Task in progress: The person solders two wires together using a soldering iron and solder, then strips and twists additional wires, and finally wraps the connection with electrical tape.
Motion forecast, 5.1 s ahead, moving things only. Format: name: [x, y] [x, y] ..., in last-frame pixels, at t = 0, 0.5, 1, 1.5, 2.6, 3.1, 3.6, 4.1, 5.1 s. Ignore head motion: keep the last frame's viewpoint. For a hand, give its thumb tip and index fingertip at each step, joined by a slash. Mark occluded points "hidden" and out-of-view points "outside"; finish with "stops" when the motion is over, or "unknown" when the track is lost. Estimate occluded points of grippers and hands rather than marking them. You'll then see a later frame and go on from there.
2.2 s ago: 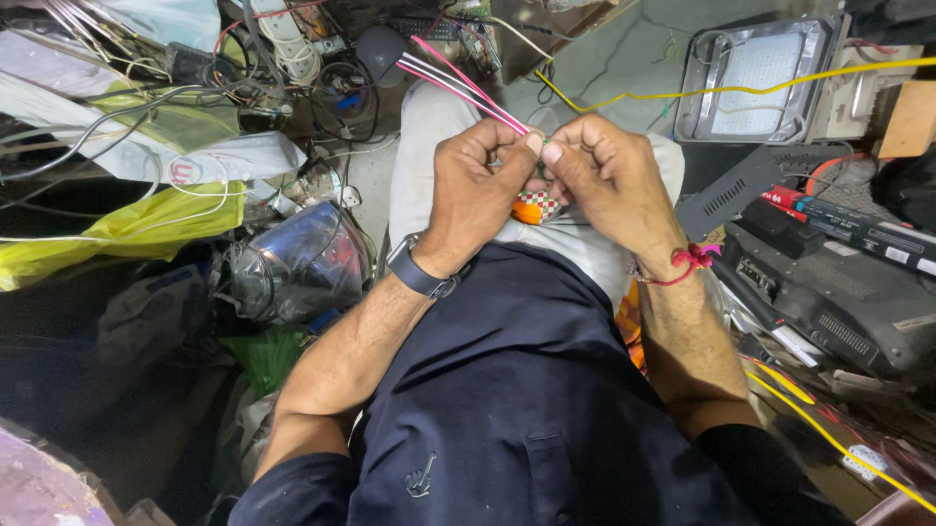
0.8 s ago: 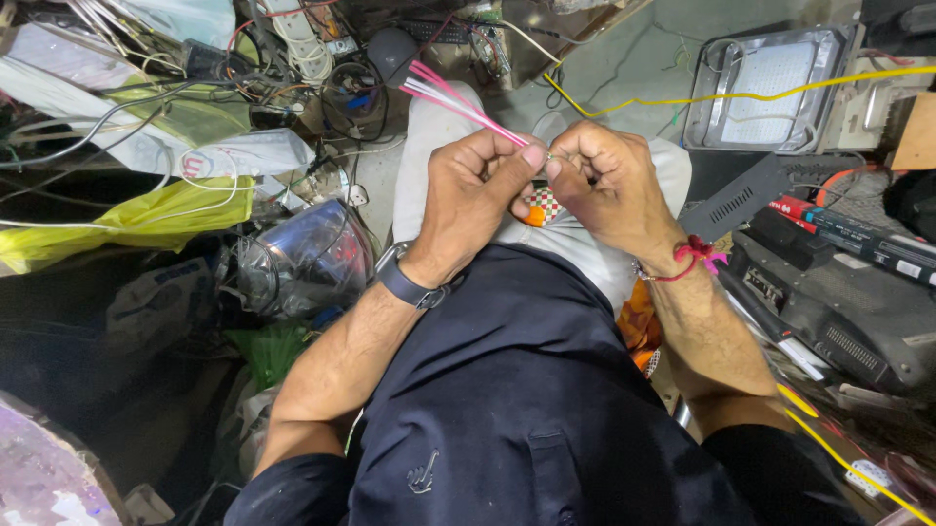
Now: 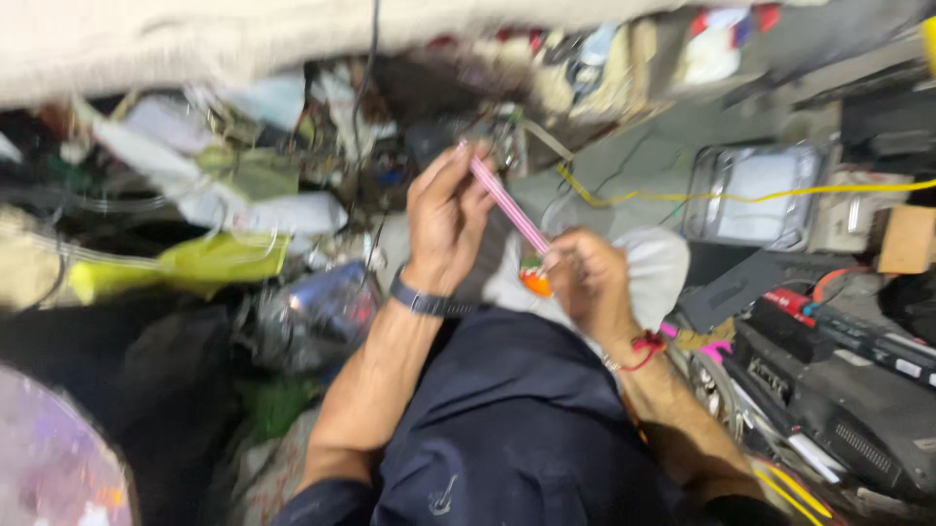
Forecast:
pink and white wire bundle with small green board: [509, 206] [529, 202] [537, 290] [538, 296] [472, 245] [484, 234] [519, 250] [515, 246] [511, 263]
roll of clear tape: hidden hidden hidden hidden hidden [755, 159] [567, 245] [566, 242] [556, 269]
left hand: [458, 159]/[473, 153] [473, 220]/[473, 206] [521, 302]/[531, 287] [532, 306]/[530, 296] [481, 248]/[478, 240] [478, 243]/[481, 248] [526, 214]/[538, 220] [521, 208]/[533, 212] [527, 234]/[534, 233]
right hand: [549, 255]/[551, 259] [577, 257]/[582, 251] [554, 301]/[569, 293] [550, 310]/[565, 300] outside [724, 249]/[728, 208] [563, 303]/[574, 257] [562, 296]/[570, 266] [576, 271]/[573, 266]

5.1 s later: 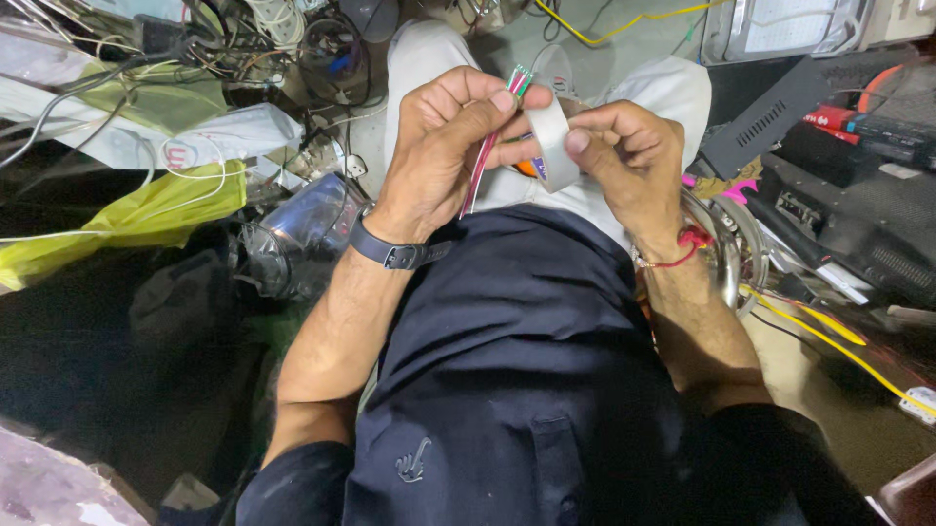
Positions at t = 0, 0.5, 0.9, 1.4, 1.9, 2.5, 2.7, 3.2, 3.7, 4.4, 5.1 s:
pink and white wire bundle with small green board: [487, 143] [482, 137] [458, 122] [464, 97] [451, 138] [451, 138] [455, 140] [483, 96] [506, 132] [508, 126] [509, 137]
roll of clear tape: [548, 139] [540, 121] [515, 121] [510, 113] [504, 115] [508, 117] [507, 118] [512, 141] [516, 176] [516, 175] [517, 183]
left hand: [500, 97]/[510, 94] [501, 94]/[513, 91] [470, 68]/[480, 65] [466, 81]/[470, 82] [451, 83]/[459, 86] [454, 84]/[461, 84] [460, 87]/[467, 87] [475, 105]/[481, 104] [501, 137]/[504, 141] [504, 133]/[506, 137] [505, 144]/[510, 148]
right hand: [575, 136]/[571, 130] [561, 149]/[552, 121] [534, 164]/[536, 122] [536, 133]/[538, 122] [528, 130]/[533, 128] [534, 136]/[541, 121] [537, 131]/[537, 129] [539, 146]/[572, 120] [545, 175]/[573, 156] [556, 182]/[573, 160] [545, 190]/[548, 183]

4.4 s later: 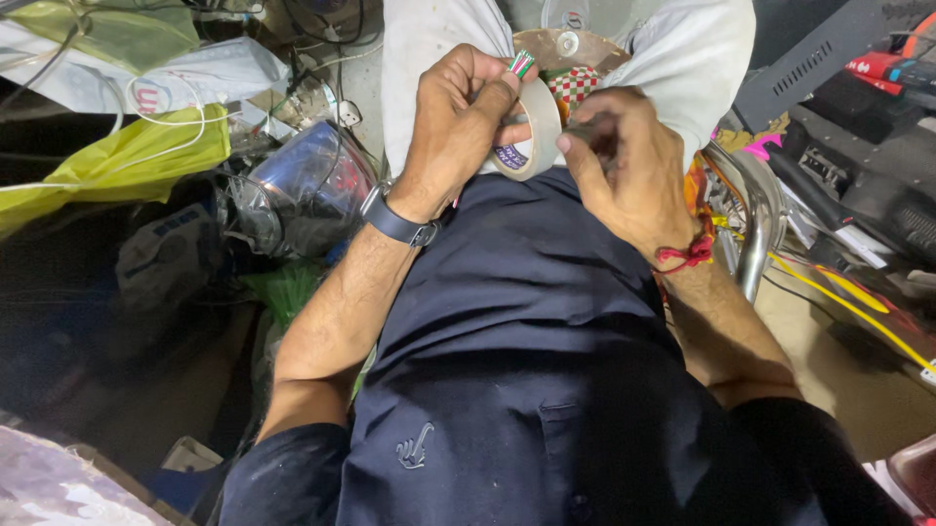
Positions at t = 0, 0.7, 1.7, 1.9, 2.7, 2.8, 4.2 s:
pink and white wire bundle with small green board: [518, 69] [519, 81] [543, 95] [545, 94] [536, 86] [536, 85] [510, 84]
roll of clear tape: [525, 129] [527, 138] [541, 144] [541, 143] [538, 140] [537, 139] [551, 136]
left hand: [513, 77]/[514, 81] [514, 91]/[519, 95] [536, 106]/[533, 110] [537, 103]/[534, 110] [529, 94]/[529, 98] [528, 94]/[528, 98] [509, 88]/[502, 85]
right hand: [571, 137]/[594, 111] [557, 146]/[562, 139] [574, 145]/[596, 128] [571, 149]/[590, 128] [566, 163]/[575, 126] [564, 161]/[571, 131] [571, 120]/[584, 114]

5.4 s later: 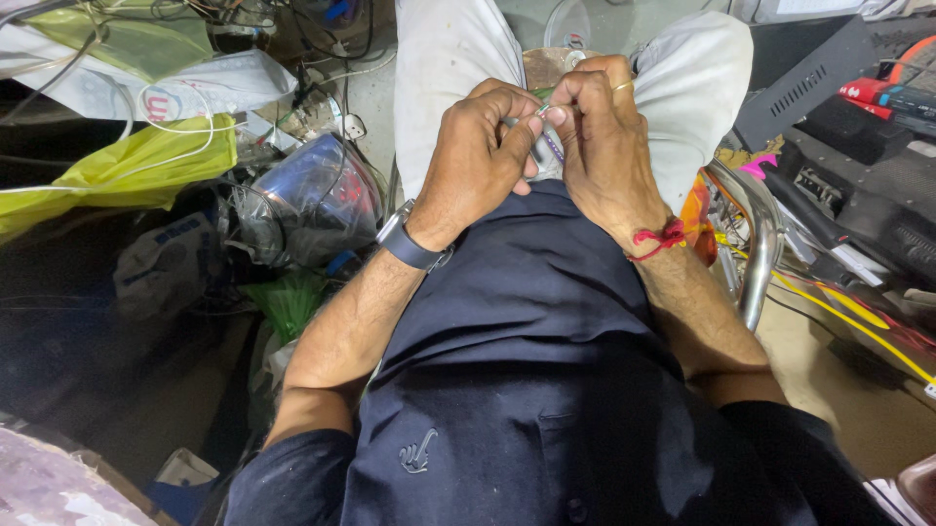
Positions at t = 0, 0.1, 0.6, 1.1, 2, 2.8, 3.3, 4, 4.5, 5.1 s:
pink and white wire bundle with small green board: [524, 117] [523, 119] [533, 121] [552, 124] [527, 140] [549, 141] [549, 138] [537, 123] hidden hidden
roll of clear tape: [551, 149] [551, 151] [555, 146] [571, 148] [566, 129] [552, 119] [549, 121] [540, 104] [557, 118] [584, 142]
left hand: [540, 119]/[543, 124] [539, 121]/[542, 124] [543, 125]/[545, 124] [545, 130]/[543, 139] [552, 145]/[529, 99] [524, 150]/[542, 131] [530, 147]/[542, 127] [532, 128]/[526, 126] [544, 135]/[531, 126] [539, 144]/[540, 147]
right hand: [554, 106]/[564, 92] [554, 106]/[563, 95] [552, 105]/[562, 93] [566, 112]/[600, 74] [568, 131]/[621, 103] [560, 140]/[623, 96] [568, 141]/[569, 134] [534, 150]/[562, 96] [543, 139]/[558, 104] [563, 161]/[602, 165]

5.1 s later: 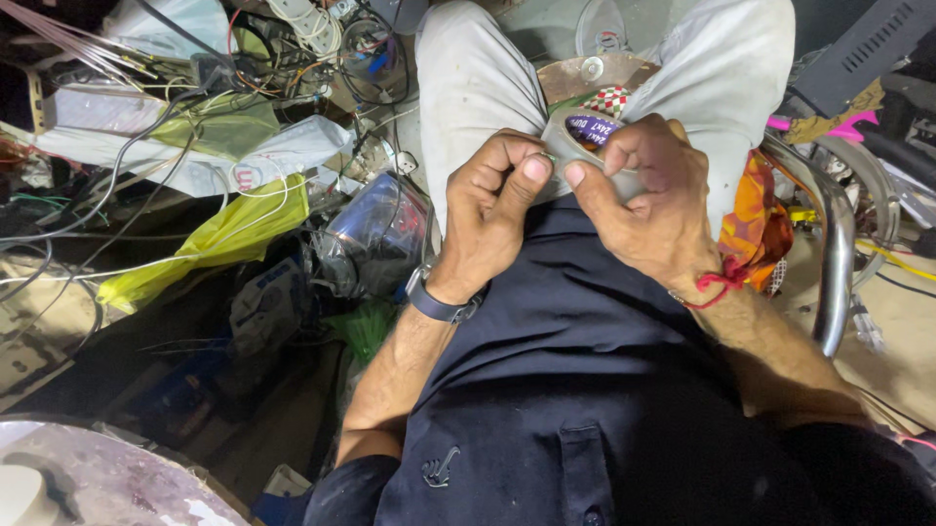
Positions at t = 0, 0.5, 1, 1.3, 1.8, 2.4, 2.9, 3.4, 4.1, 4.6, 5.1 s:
pink and white wire bundle with small green board: hidden [537, 185] [535, 199] [555, 156] hidden hidden [561, 137] [526, 212] [552, 144] [541, 170] [531, 194]
roll of clear tape: [591, 148] [587, 131] [595, 129] [596, 124] [586, 129] [600, 115] [607, 138] [582, 142] [591, 114] [580, 129] [586, 144]
left hand: [540, 159]/[546, 161] [546, 162]/[551, 162] [567, 164]/[559, 153] [575, 178]/[558, 144] [543, 138]/[540, 135] [550, 131]/[550, 125] [554, 136]/[566, 142] [553, 165]/[555, 152] [571, 165]/[565, 132] [539, 125]/[539, 130] [532, 139]/[544, 151]
right hand: [573, 170]/[614, 167] [571, 165]/[587, 117] [576, 163]/[619, 135] [570, 158]/[619, 125] [563, 172]/[592, 123] [556, 154]/[589, 106] [585, 158]/[617, 133] [566, 168]/[605, 119] [566, 147]/[618, 113] [548, 150]/[599, 108] [570, 160]/[619, 148]

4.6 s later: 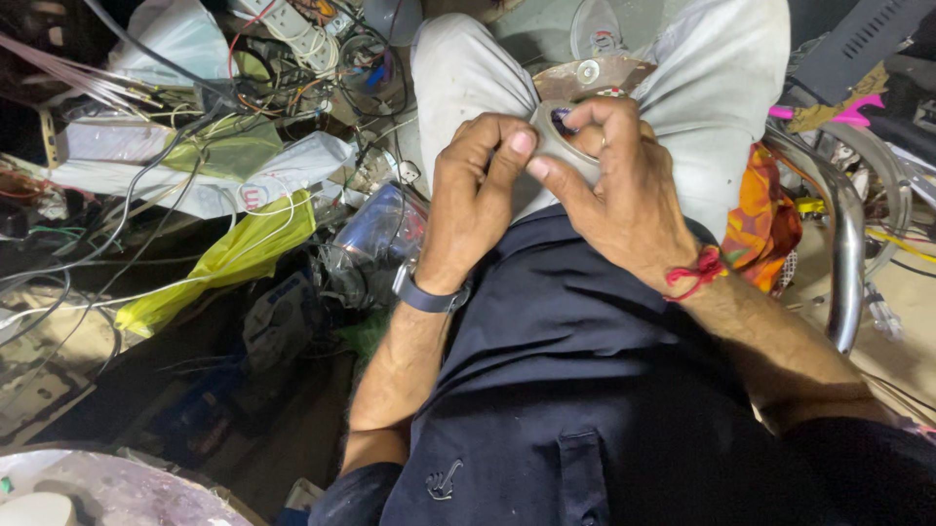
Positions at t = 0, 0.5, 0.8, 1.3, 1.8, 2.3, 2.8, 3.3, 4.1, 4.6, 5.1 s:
pink and white wire bundle with small green board: [531, 180] [523, 204] [519, 217] [528, 187] [537, 155] [524, 180] [513, 204] hidden hidden [497, 193] hidden
roll of clear tape: [567, 137] [575, 152] [578, 150] [583, 134] [567, 143] [561, 135] [574, 142] [588, 125] [561, 130] [569, 124] [582, 116]
left hand: [527, 136]/[528, 140] [521, 149]/[535, 160] [536, 167]/[543, 161] [559, 179]/[553, 148] [539, 161]/[544, 156] [513, 122]/[526, 138] [533, 154]/[548, 149] [546, 158]/[558, 147] [513, 113]/[512, 123] [528, 137]/[525, 128] [565, 179]/[556, 125]
right hand: [537, 159]/[585, 116] [560, 168]/[609, 153] [560, 165]/[609, 136] [555, 154]/[608, 128] [555, 163]/[589, 128] [539, 145]/[581, 116] [555, 157]/[597, 134] [558, 155]/[614, 116] [533, 139]/[582, 104] [545, 150]/[589, 110] [545, 147]/[605, 107]

